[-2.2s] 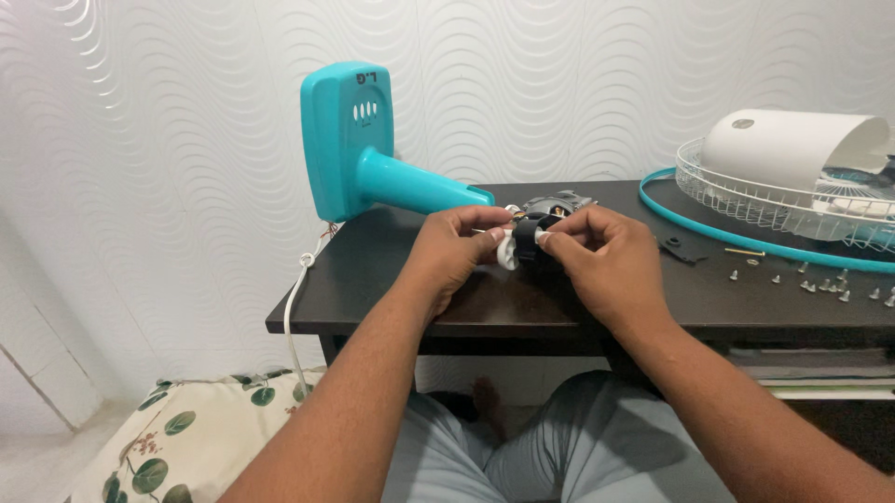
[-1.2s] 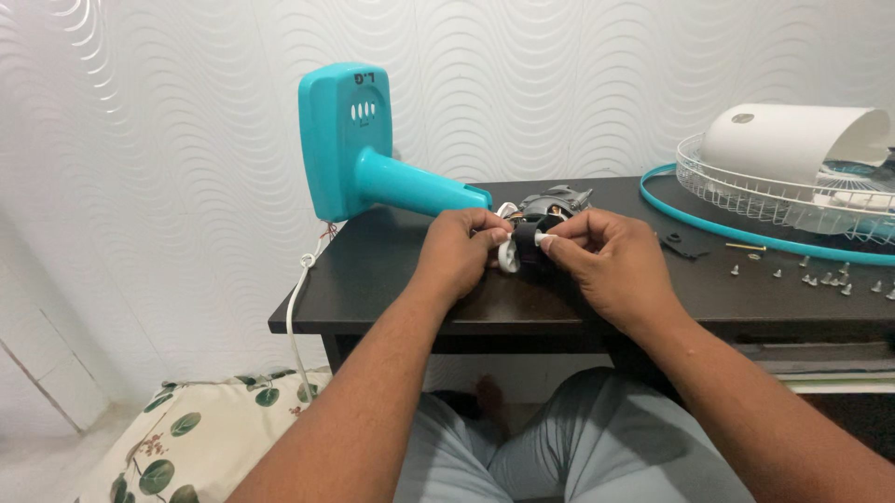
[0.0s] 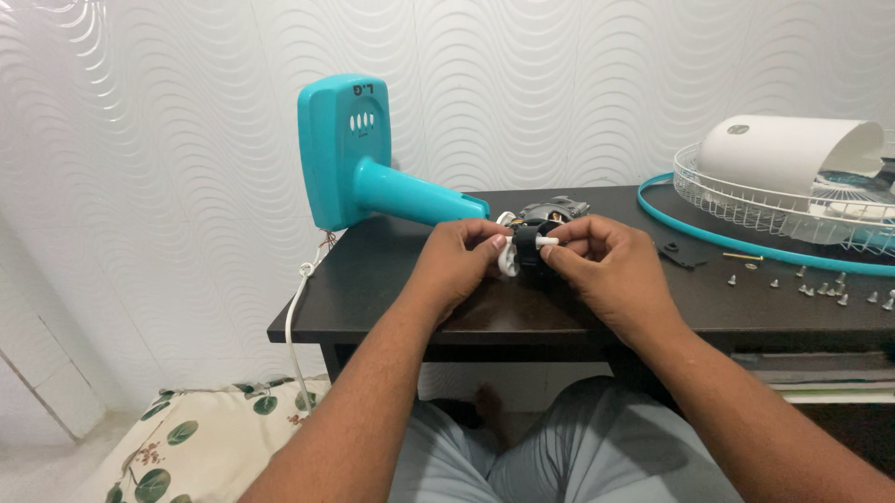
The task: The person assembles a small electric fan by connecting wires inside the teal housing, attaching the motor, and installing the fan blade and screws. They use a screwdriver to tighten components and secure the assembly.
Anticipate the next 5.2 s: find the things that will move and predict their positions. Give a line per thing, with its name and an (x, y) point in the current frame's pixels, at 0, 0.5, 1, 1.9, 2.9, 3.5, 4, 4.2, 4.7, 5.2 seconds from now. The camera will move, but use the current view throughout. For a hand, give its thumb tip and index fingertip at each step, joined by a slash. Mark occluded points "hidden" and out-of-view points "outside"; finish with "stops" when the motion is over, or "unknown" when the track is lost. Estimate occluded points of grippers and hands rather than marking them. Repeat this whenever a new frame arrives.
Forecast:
teal fan base with neck: (365, 169) (365, 169) (364, 167) (425, 159) (405, 168) stops
black plastic gearbox cover: (678, 256) (678, 256) (678, 256) (678, 256) (678, 256) (663, 252) (661, 183) (618, 194) (572, 229) (576, 238)
left hand: (505, 239)/(513, 236) (487, 223)/(464, 212) (452, 190)/(398, 181) (483, 195)/(482, 203) (527, 210)/(510, 208) (528, 216)/(504, 210) (513, 196)/(525, 215) (509, 196)/(527, 210) (517, 199)/(533, 227) (514, 199)/(527, 224)
right hand: (547, 249)/(550, 246) (531, 258)/(580, 183) (516, 271)/(565, 196) (511, 271)/(568, 199) (670, 242)/(694, 239) (671, 266)/(687, 249) (669, 201)/(692, 195) (636, 191)/(631, 197) (593, 240)/(583, 220) (592, 238)/(590, 229)

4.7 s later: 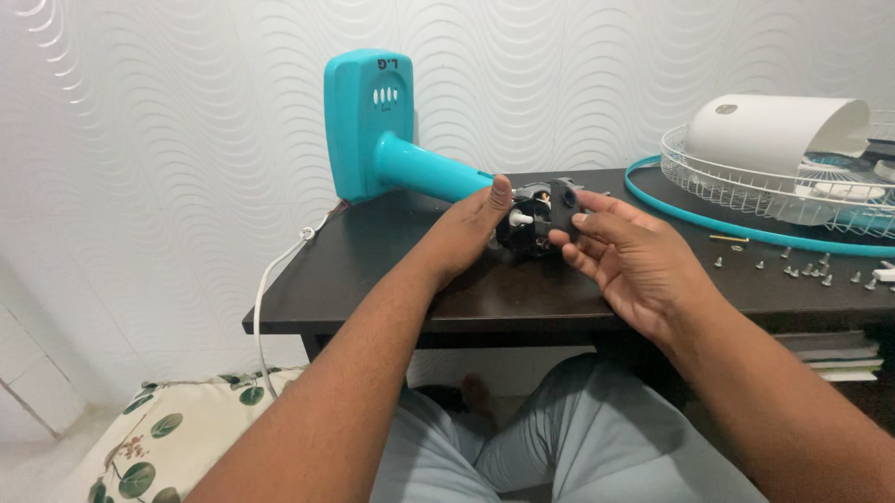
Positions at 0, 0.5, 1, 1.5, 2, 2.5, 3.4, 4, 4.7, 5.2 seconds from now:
black plastic gearbox cover: (562, 205) (565, 214) (548, 222) (541, 219) (553, 217) (536, 223) (487, 279) (476, 283) (530, 230) (520, 234)
left hand: (505, 177)/(521, 207) (502, 177)/(516, 205) (497, 174)/(515, 204) (460, 185)/(457, 198) (471, 183)/(465, 194) (499, 191)/(492, 206) (474, 180)/(483, 190) (461, 219)/(455, 222) (507, 239)/(508, 236) (512, 250)/(510, 257)
right hand: (582, 219)/(572, 199) (581, 216)/(579, 207) (565, 229)/(570, 196) (567, 216)/(567, 215) (564, 227)/(562, 216) (546, 233)/(554, 235) (529, 254)/(523, 254) (478, 310)/(490, 276) (544, 235)/(533, 231) (537, 240)/(535, 235)

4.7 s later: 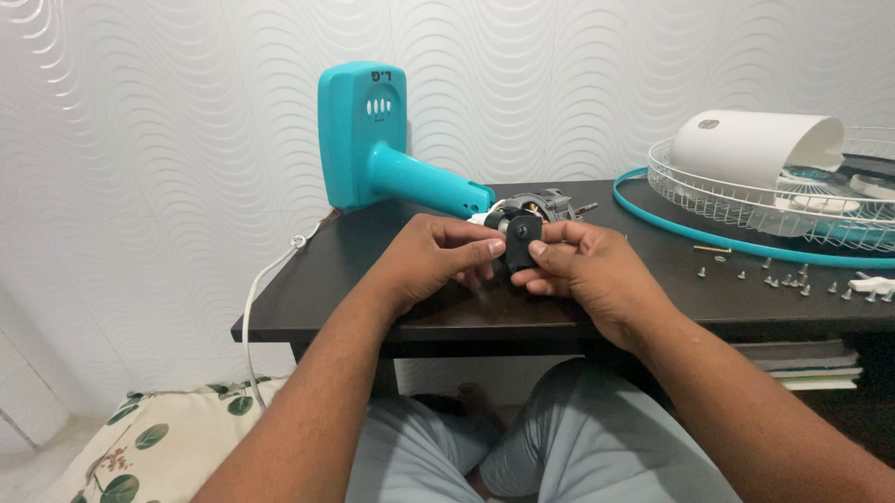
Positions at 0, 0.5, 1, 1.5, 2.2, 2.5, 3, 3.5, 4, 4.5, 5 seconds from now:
black plastic gearbox cover: (522, 240) (512, 244) (519, 239) (516, 235) (515, 231) (519, 231) (523, 229) (516, 231) (510, 231) stops
left hand: (499, 249)/(500, 246) (504, 260)/(502, 267) (505, 260)/(503, 263) (505, 256)/(505, 260) (506, 254)/(501, 262) (508, 251)/(506, 261) (511, 252)/(508, 260) (505, 254)/(495, 260) (500, 246)/(486, 212) stops
right hand: (535, 246)/(525, 241) (528, 250)/(526, 245) (532, 245)/(535, 245) (525, 247)/(534, 251) (521, 251)/(534, 227) (524, 245)/(538, 238) (526, 247)/(538, 242) (519, 249)/(523, 223) (518, 254)/(522, 235) (520, 254)/(521, 239) (518, 263)/(516, 243)

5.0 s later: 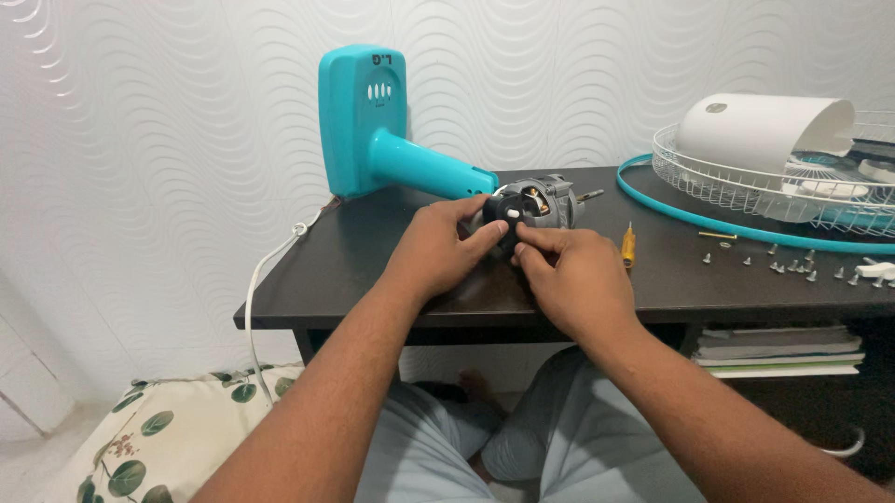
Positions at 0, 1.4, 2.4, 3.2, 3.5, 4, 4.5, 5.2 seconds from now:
right hand: (521, 247)/(518, 228) (715, 285)/(727, 280) (877, 277)/(879, 272) (880, 275)/(876, 270) (878, 278)/(872, 272) (872, 286)/(865, 280) (785, 285)/(792, 268) (730, 292)/(746, 282)

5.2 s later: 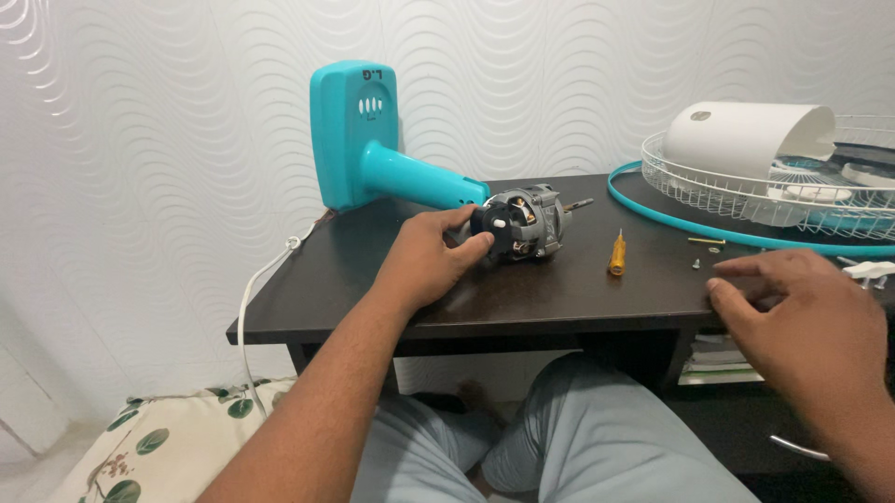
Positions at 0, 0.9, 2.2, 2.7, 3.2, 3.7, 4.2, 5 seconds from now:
small silver screw: (695, 264) (695, 264) (695, 264) (695, 264) (695, 264) (621, 260) (538, 255) (512, 202)
right hand: (722, 296)/(737, 285) (714, 311)/(711, 287) (732, 339)/(718, 285) (735, 344)/(717, 286) (742, 291)/(751, 281) (674, 261)/(690, 257) (550, 253)/(553, 244) (517, 207)/(521, 195)

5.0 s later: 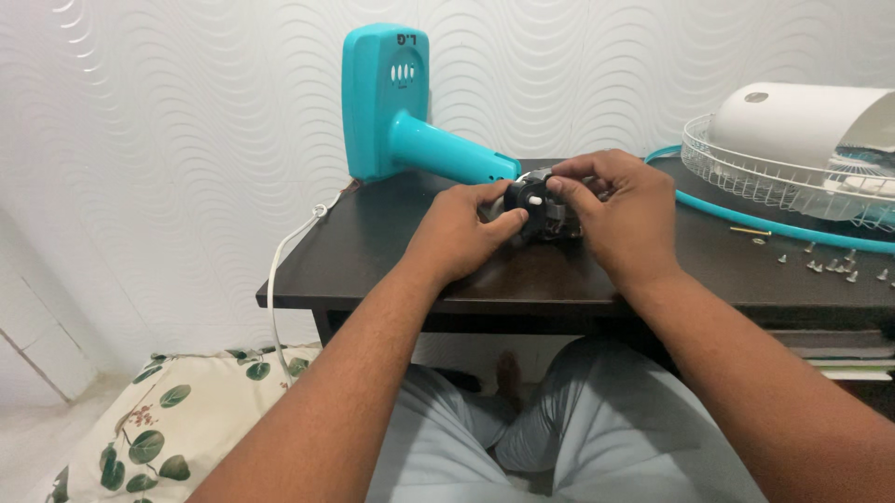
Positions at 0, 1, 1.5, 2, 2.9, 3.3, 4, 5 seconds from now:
right hand: (553, 185)/(557, 173) (546, 195)/(548, 179) (545, 193)/(551, 181) (548, 196)/(546, 178) (543, 191)/(554, 179) (539, 187)/(547, 179) (543, 188)/(559, 185) (654, 211)/(667, 211)

